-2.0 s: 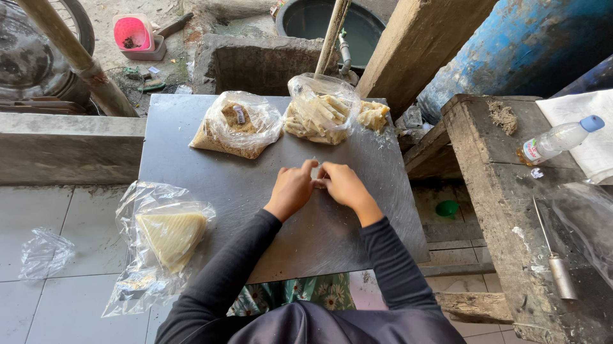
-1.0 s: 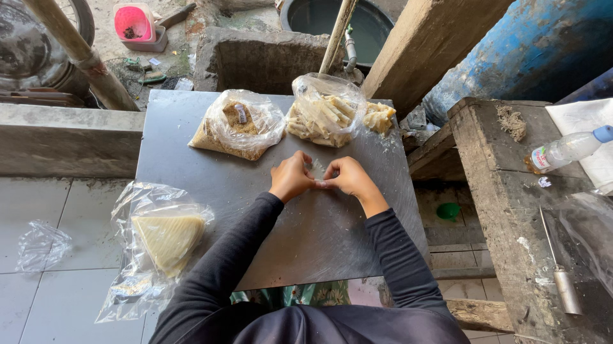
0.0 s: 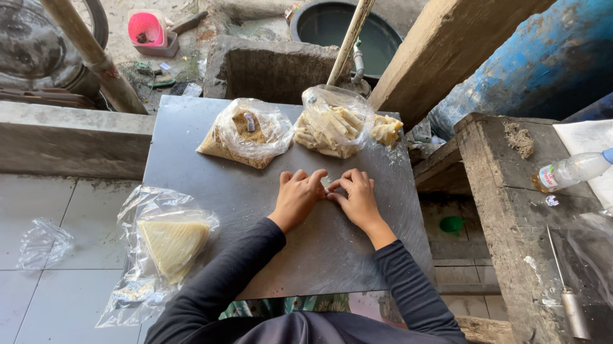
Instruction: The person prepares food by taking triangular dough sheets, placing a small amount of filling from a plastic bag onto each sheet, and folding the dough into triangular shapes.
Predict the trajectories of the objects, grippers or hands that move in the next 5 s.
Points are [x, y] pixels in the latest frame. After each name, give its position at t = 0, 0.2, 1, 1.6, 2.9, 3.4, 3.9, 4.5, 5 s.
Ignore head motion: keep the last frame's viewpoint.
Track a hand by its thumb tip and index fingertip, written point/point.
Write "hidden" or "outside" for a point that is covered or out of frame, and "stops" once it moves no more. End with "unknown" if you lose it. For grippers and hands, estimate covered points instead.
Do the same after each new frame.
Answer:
small rolled dough wrapper: [327, 187] [322, 180] [323, 175] [324, 168] hidden hidden hidden hidden hidden
plastic bag of finished rolls: [332, 123] [332, 123] [332, 123] [332, 123] [347, 127] [338, 138] stops
clear plastic bag of triangular dough sheets: [169, 250] [169, 250] [169, 250] [169, 250] [169, 250] [169, 250] [169, 250] [173, 241] [184, 324]
left hand: [324, 192]/[324, 174] [321, 182]/[316, 166] [317, 164]/[307, 149] [311, 168]/[319, 154] [334, 122]/[310, 97] [102, 242]/[52, 227] [139, 265]/[120, 250] [137, 181]/[131, 172] [226, 321]/[216, 277]
right hand: [329, 197]/[332, 190] [328, 185]/[332, 184] [328, 165]/[332, 166] [339, 181]/[326, 166] [373, 123]/[372, 122] [323, 213]/[323, 206] [185, 306]/[180, 272] [316, 321]/[319, 304] [307, 330]/[307, 313]

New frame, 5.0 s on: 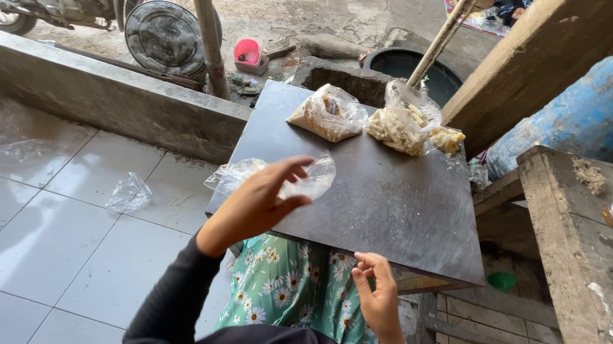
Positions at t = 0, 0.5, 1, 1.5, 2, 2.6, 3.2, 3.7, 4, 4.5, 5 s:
clear plastic bag of triangular dough sheets: [287, 179] [272, 179] [276, 177] [268, 181] [263, 185] [265, 192] [261, 189] [267, 189] [277, 189] [259, 174] [256, 174]
small stack of triangular dough sheets: hidden hidden hidden hidden hidden hidden hidden hidden [349, 229] [419, 160] [307, 184]
left hand: [308, 203]/[310, 162] [261, 211]/[244, 179] [322, 229]/[290, 183] [288, 224]/[278, 203] [276, 223]/[265, 205] [236, 249]/[238, 220] [246, 251]/[238, 226] [277, 250]/[268, 219] [294, 248]/[306, 212] [328, 191]/[308, 152] [269, 206]/[257, 176]
right hand: [355, 268]/[356, 254] [324, 159]/[327, 155] [341, 223]/[341, 217] [325, 228]/[318, 220] [325, 233]/[309, 229] [265, 205]/[264, 190] [257, 209]/[255, 183] [276, 198]/[275, 182] [369, 224]/[359, 212] [411, 180]/[417, 172] [324, 197]/[313, 176]

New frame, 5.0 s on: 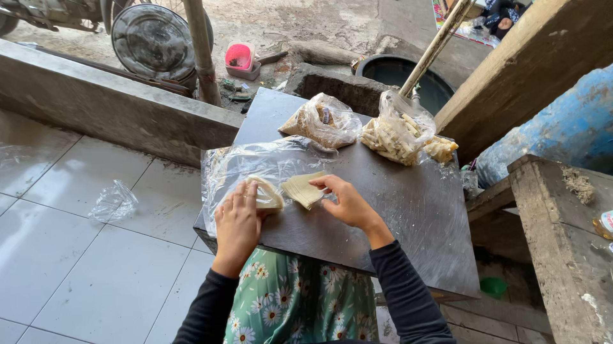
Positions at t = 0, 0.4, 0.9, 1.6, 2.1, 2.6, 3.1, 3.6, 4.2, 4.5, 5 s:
small stack of triangular dough sheets: [303, 189] [302, 188] [300, 185] [283, 192] stops
small stack of triangular dough sheets: hidden hidden hidden [324, 171] [350, 153] [359, 151] [350, 141] [355, 148] [365, 153] [367, 156] [369, 158]
single triangular dough sheet: hidden hidden hidden hidden hidden hidden [411, 70] [415, 59] [434, 25] stops
left hand: [264, 212]/[252, 182] [294, 208]/[293, 183] [303, 208]/[295, 184] [320, 198]/[312, 181] [334, 155]/[345, 157] [356, 155]/[359, 152] [347, 143]/[345, 133] [351, 149]/[351, 142] [356, 155]/[361, 153] [358, 157]/[362, 154] [360, 158]/[362, 152]
right hand: [320, 203]/[309, 182] [316, 204]/[307, 191] [316, 199]/[309, 191] [339, 168]/[334, 169] [349, 161]/[352, 145] [369, 160]/[370, 152] [386, 162]/[387, 158] [376, 166]/[374, 162] [374, 164]/[376, 150] [378, 160]/[377, 157] [391, 160]/[389, 159]

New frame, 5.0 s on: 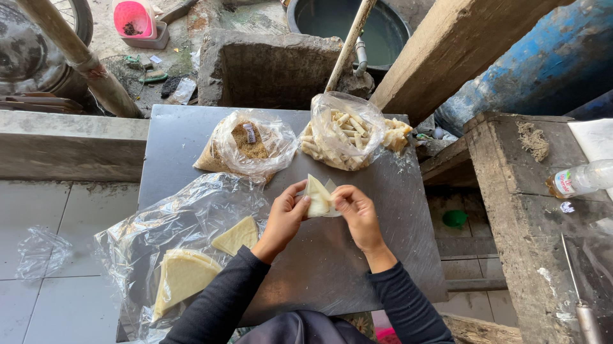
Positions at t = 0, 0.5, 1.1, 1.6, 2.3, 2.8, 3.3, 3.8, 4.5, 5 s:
small stack of triangular dough sheets: [317, 197] [299, 185] [300, 186] [302, 187] [312, 195] [317, 194] [319, 194] [322, 197] [302, 187] [305, 189]
single triangular dough sheet: hidden hidden hidden hidden hidden hidden hidden hidden [342, 198] [328, 203]
left hand: [308, 197]/[309, 182] [291, 188]/[291, 172] [291, 189]/[291, 173] [293, 190]/[294, 175] [305, 196]/[310, 182] [314, 202]/[314, 184] [316, 206]/[312, 183] [319, 207]/[316, 184] [300, 191]/[293, 174] [302, 193]/[296, 175]
right hand: [339, 201]/[337, 200] [345, 195]/[346, 194] [320, 215]/[319, 215] [319, 216]/[318, 215] [325, 210]/[325, 203] [326, 211]/[325, 209] [327, 209]/[325, 207] [332, 204]/[328, 204] [341, 206]/[340, 200] [326, 220]/[323, 213]

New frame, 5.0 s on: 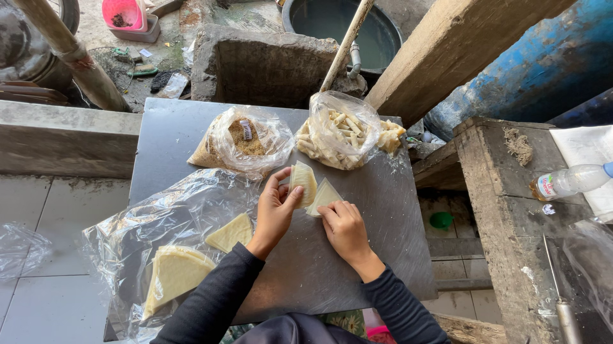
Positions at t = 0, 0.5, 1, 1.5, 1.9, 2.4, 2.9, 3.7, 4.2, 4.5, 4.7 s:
small stack of triangular dough sheets: [303, 183] [304, 184] [317, 191] [320, 193] [301, 176] [304, 176] [323, 191] [302, 180] [304, 182] [316, 190] [324, 195]
single triangular dough sheet: hidden hidden hidden [341, 191] [326, 199] [328, 199] [325, 211] [325, 211] hidden hidden hidden
single triangular dough sheet: hidden hidden hidden hidden hidden hidden hidden [344, 196] [328, 207] [327, 219] [327, 219]
left hand: [299, 188]/[293, 170] [300, 188]/[293, 169] [305, 199]/[307, 173] [313, 200]/[309, 172] [298, 186]/[288, 161] [301, 188]/[293, 164] [317, 206]/[314, 173] [300, 185]/[289, 163] [302, 187]/[291, 164] [308, 193]/[306, 169] [313, 210]/[318, 177]
right hand: [323, 215]/[320, 209] [323, 218]/[320, 210] [319, 215]/[331, 196] [342, 193]/[343, 190] [331, 211]/[330, 208] [324, 221]/[322, 215] [330, 209]/[330, 196] [342, 209]/[342, 203] [324, 229]/[321, 222] [323, 227]/[334, 211] [328, 214]/[330, 206]

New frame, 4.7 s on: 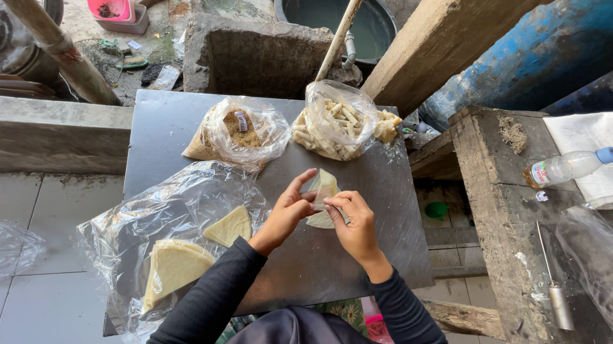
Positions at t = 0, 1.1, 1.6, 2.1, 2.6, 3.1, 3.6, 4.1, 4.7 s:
clear plastic bag of triangular dough sheets: [171, 247] [171, 247] [171, 247] [171, 247] [171, 247] [171, 247] [171, 247] [171, 247] [143, 254]
small stack of triangular dough sheets: [230, 226] [230, 226] [230, 226] [230, 226] [230, 226] [230, 226] [230, 226] [230, 226] [240, 241]
small stack of triangular dough sheets: [321, 188] [305, 181] [302, 180] [303, 180] [323, 198] [327, 221] [327, 219] hidden hidden
single triangular dough sheet: hidden [363, 189] [326, 207] [326, 210] [321, 224] hidden hidden hidden hidden
left hand: [310, 204]/[314, 171] [301, 185]/[287, 161] [300, 184]/[285, 160] [302, 184]/[289, 160] [317, 201]/[310, 172] [319, 230]/[314, 207] [319, 228]/[312, 203] [203, 234]/[201, 210] [200, 242]/[199, 210]
right hand: [325, 207]/[327, 199] [365, 189]/[366, 186] [327, 225]/[322, 221] [325, 229]/[319, 225] [349, 215]/[337, 204] [338, 216]/[342, 211] [338, 218]/[341, 215] [266, 234]/[253, 226] [241, 234]/[226, 228]

